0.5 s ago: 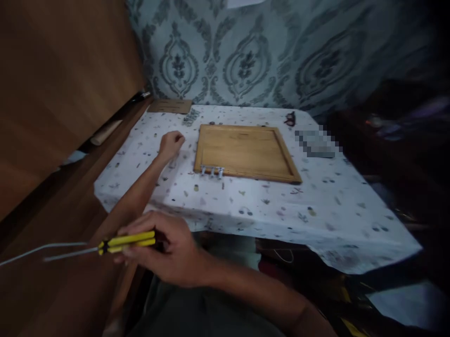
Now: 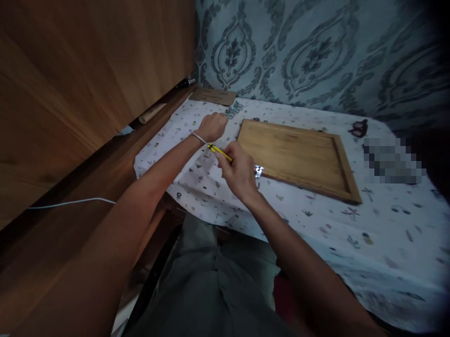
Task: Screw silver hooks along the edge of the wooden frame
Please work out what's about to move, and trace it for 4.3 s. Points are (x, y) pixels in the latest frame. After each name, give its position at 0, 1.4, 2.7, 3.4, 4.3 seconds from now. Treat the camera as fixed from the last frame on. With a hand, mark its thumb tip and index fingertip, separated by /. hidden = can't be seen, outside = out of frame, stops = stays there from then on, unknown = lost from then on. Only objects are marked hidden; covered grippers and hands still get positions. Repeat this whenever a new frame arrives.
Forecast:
yellow and black screwdriver: (213, 148) (352, 166) (305, 157) (296, 137) (291, 140)
left hand: (228, 129)/(224, 125) (267, 182)/(260, 167) (266, 182)/(258, 170) stops
right hand: (212, 153)/(220, 162) (375, 158)/(375, 163) (309, 153)/(308, 155) (297, 133)/(295, 127) (291, 131)/(292, 136)

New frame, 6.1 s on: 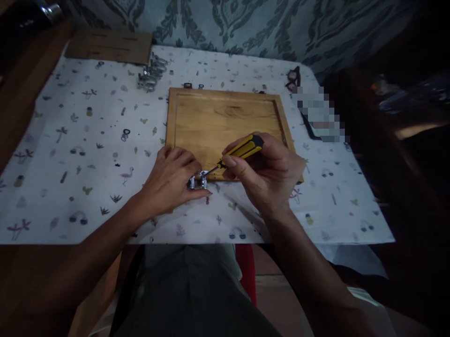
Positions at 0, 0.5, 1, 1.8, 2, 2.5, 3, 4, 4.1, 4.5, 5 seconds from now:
yellow and black screwdriver: (234, 155) (230, 160) (230, 168) (231, 165) (231, 165) (229, 162) (225, 163) (230, 157) (230, 156) (232, 167) (237, 164)
left hand: (210, 194)/(199, 172) (211, 194)/(199, 173) (213, 193)/(199, 172) (209, 193)/(197, 174) (209, 192)/(197, 173) (209, 192)/(198, 174) (208, 190)/(197, 173) (240, 157)/(233, 158) (239, 157)/(231, 157) (240, 158)/(234, 153) (244, 155)/(240, 153)
right hand: (220, 157)/(226, 157) (212, 167)/(225, 166) (220, 174)/(215, 164) (216, 170)/(224, 167) (209, 171)/(226, 167) (209, 172)/(219, 170) (203, 166)/(226, 171) (213, 167)/(226, 171) (215, 180)/(216, 170) (221, 180)/(206, 177) (218, 180)/(204, 174)

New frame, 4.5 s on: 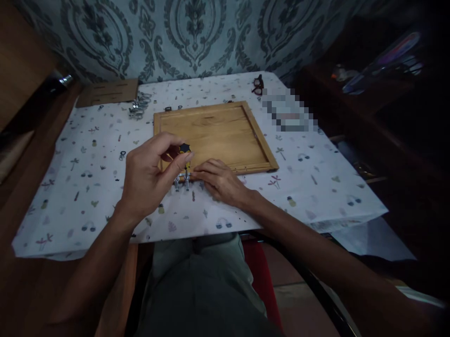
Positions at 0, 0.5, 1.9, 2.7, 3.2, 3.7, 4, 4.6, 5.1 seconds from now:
yellow and black screwdriver: (186, 161) (187, 158) (181, 150) (184, 152) (186, 151) (190, 154) (188, 154) (183, 152) (181, 152)
left hand: (189, 153)/(186, 152) (191, 151)/(188, 150) (180, 146)/(181, 141) (187, 149)/(182, 148) (187, 151)/(193, 134) (195, 151)/(203, 142) (197, 149)/(197, 142) (187, 149)/(191, 138) (183, 150)/(189, 135)

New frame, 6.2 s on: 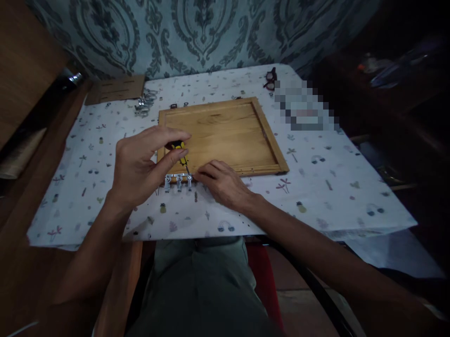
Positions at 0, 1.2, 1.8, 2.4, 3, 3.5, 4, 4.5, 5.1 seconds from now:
left hand: (185, 149)/(193, 139) (179, 150)/(179, 139) (180, 152)/(184, 141) (187, 155)/(194, 148) (186, 152)/(195, 142) (184, 152)/(190, 138) (186, 157)/(189, 143) (191, 156)/(195, 145) (186, 153)/(192, 139)

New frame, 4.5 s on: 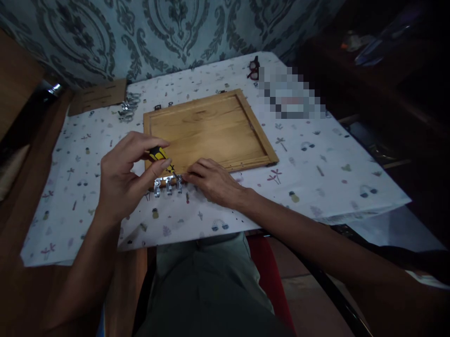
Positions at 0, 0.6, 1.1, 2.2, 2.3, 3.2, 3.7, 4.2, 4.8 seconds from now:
left hand: (169, 159)/(172, 148) (164, 157)/(168, 143) (163, 160)/(167, 142) (156, 160)/(156, 138) (156, 159)/(155, 138) (157, 159)/(156, 138) (162, 159)/(160, 147) (157, 156)/(160, 136) (160, 158)/(165, 140)

